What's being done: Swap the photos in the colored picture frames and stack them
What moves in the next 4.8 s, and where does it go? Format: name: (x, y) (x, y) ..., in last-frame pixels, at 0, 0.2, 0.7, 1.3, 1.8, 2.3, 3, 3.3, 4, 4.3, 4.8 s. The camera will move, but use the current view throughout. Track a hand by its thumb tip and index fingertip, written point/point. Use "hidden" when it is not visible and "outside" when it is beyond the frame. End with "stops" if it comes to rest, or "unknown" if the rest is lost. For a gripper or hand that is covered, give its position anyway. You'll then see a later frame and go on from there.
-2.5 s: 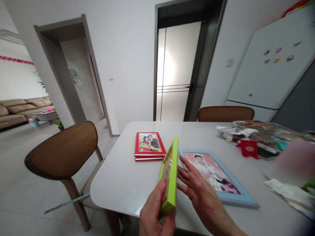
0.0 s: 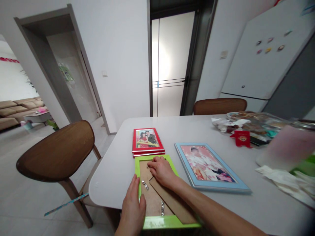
lime green picture frame: (161, 190) (162, 190) (162, 190) (164, 193) (162, 188) (166, 185) (168, 186) (167, 187) stops
brown backing board with stand: (159, 193) (158, 187) (158, 186) (149, 185) (115, 187) (104, 188) stops
photo of a woman in a yellow dress: hidden hidden hidden hidden (162, 186) (161, 178) (135, 187) (135, 187) (135, 169) (166, 179) (166, 182)
left hand: (141, 195)/(138, 178) (140, 196)/(139, 179) (141, 196)/(139, 179) (136, 178)/(132, 170) (104, 181)/(103, 174) (183, 211)/(179, 181) (115, 203)/(112, 188) (115, 204)/(116, 191) (130, 178)/(131, 170) (147, 183)/(139, 170) (158, 207)/(159, 188)
right hand: (151, 168)/(148, 166) (164, 202)/(153, 197) (164, 202)/(157, 184) (159, 188)/(153, 173) (177, 179)/(173, 165) (173, 170)/(173, 152) (179, 175)/(175, 167) (178, 176)/(174, 167) (151, 166)/(150, 159) (174, 168)/(168, 157) (173, 167)/(167, 165)

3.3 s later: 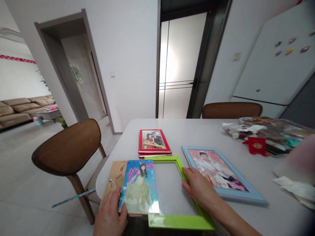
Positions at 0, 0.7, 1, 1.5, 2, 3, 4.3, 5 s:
brown backing board with stand: (115, 181) (115, 181) (115, 181) (115, 181) (123, 185) (177, 184) (176, 185) (172, 187)
photo of a woman in a yellow dress: (140, 187) (142, 168) (173, 181) (172, 184) (169, 187) hidden hidden hidden
left hand: (121, 202)/(123, 190) (138, 177)/(139, 169) (155, 184)/(146, 171) (164, 209)/(166, 190) (127, 213)/(133, 187) (167, 214)/(168, 194) (172, 233)/(169, 214) (172, 235)/(168, 205)
right hand: (186, 179)/(181, 170) (159, 167)/(158, 160) (182, 171)/(175, 160) (181, 170)/(174, 167) (169, 177)/(166, 169) (197, 208)/(182, 192) (164, 165)/(163, 168) (159, 176)/(157, 180)

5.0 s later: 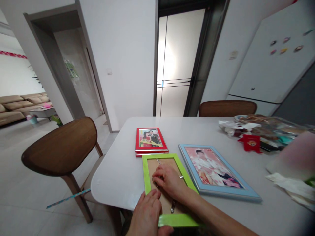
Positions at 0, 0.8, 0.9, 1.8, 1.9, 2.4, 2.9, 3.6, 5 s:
lime green picture frame: (168, 187) (168, 188) (168, 188) (209, 168) (209, 166) (214, 164) stops
brown backing board with stand: (167, 189) (166, 184) (166, 185) (195, 167) hidden hidden hidden hidden hidden
photo of a woman in a yellow dress: hidden hidden hidden hidden (206, 163) (213, 163) stops
red picture frame: (151, 140) (151, 140) (151, 140) (151, 140) (151, 140) (151, 140) (150, 139) (164, 160) (162, 195)
left hand: (167, 235)/(164, 204) (163, 233)/(162, 214) (163, 233)/(162, 214) (209, 210)/(182, 181) (210, 194)/(176, 161) (206, 188)/(196, 167) (147, 158)/(144, 155) (159, 191)/(156, 172) (141, 192)/(141, 177)
right hand: (155, 175)/(153, 179) (172, 206)/(169, 213) (174, 209)/(171, 216) unknown

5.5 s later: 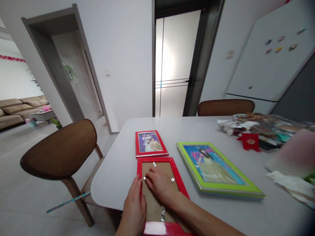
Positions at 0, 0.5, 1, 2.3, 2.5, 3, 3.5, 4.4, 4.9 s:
brown backing board with stand: (161, 195) (161, 195) (161, 191) (114, 193) (106, 194) stops
photo of a couple in red and black: hidden hidden hidden (162, 195) (166, 192) (156, 177) (133, 188) (132, 184) (167, 188)
left hand: (142, 194)/(142, 178) (142, 194)/(143, 178) (142, 195)/(143, 178) (104, 181)/(105, 177) (114, 182)/(112, 172) (167, 206)/(171, 183) (117, 200)/(110, 186) (135, 188)/(135, 170) (150, 196)/(145, 178)
right hand: (149, 175)/(149, 178) (156, 175)/(150, 171) (164, 212)/(157, 206) (180, 187)/(174, 168) (180, 180)/(177, 159) (174, 175)/(173, 156) (179, 179)/(173, 169) (150, 169)/(152, 155) (174, 175)/(170, 160)

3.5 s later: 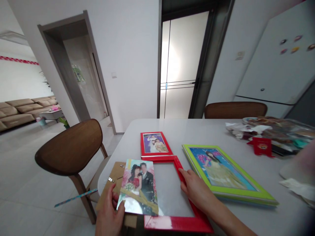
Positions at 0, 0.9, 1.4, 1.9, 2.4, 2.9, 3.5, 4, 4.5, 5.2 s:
brown backing board with stand: (114, 184) (114, 184) (114, 184) (114, 184) (114, 184) (123, 191) (125, 193) (147, 187) (187, 189) (175, 186)
photo of a couple in red and black: (139, 187) (140, 182) (174, 187) (172, 188) (171, 187) (180, 188) (180, 188) (180, 188) hidden hidden
left hand: (123, 198)/(117, 184) (141, 187)/(141, 169) (156, 196)/(151, 178) (163, 215)/(162, 192) (163, 210)/(164, 193) (116, 218)/(117, 186) (108, 212)/(115, 191) (134, 200)/(136, 189) (178, 216)/(178, 201) (165, 235)/(163, 216)
right hand: (184, 181)/(179, 171) (156, 169)/(158, 156) (180, 176)/(176, 161) (181, 176)/(175, 161) (177, 179)/(174, 169) (138, 203)/(136, 187) (124, 232)/(124, 193) (155, 203)/(150, 186) (204, 216)/(194, 199) (182, 183)/(175, 181)

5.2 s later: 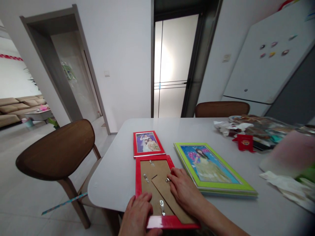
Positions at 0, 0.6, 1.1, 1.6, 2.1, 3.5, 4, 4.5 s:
red picture frame: (161, 189) (159, 191) (158, 192) (158, 189) (158, 190) hidden (222, 160) (214, 165)
photo of a couple in red and black: hidden hidden hidden hidden hidden hidden (219, 158) (213, 163)
right hand: (172, 182)/(167, 179) (175, 183)/(168, 182) (172, 196)/(163, 189) (165, 211)/(159, 216) (147, 179)/(144, 182) (176, 172)/(168, 168) (221, 152)/(212, 150) (232, 168)/(225, 161)

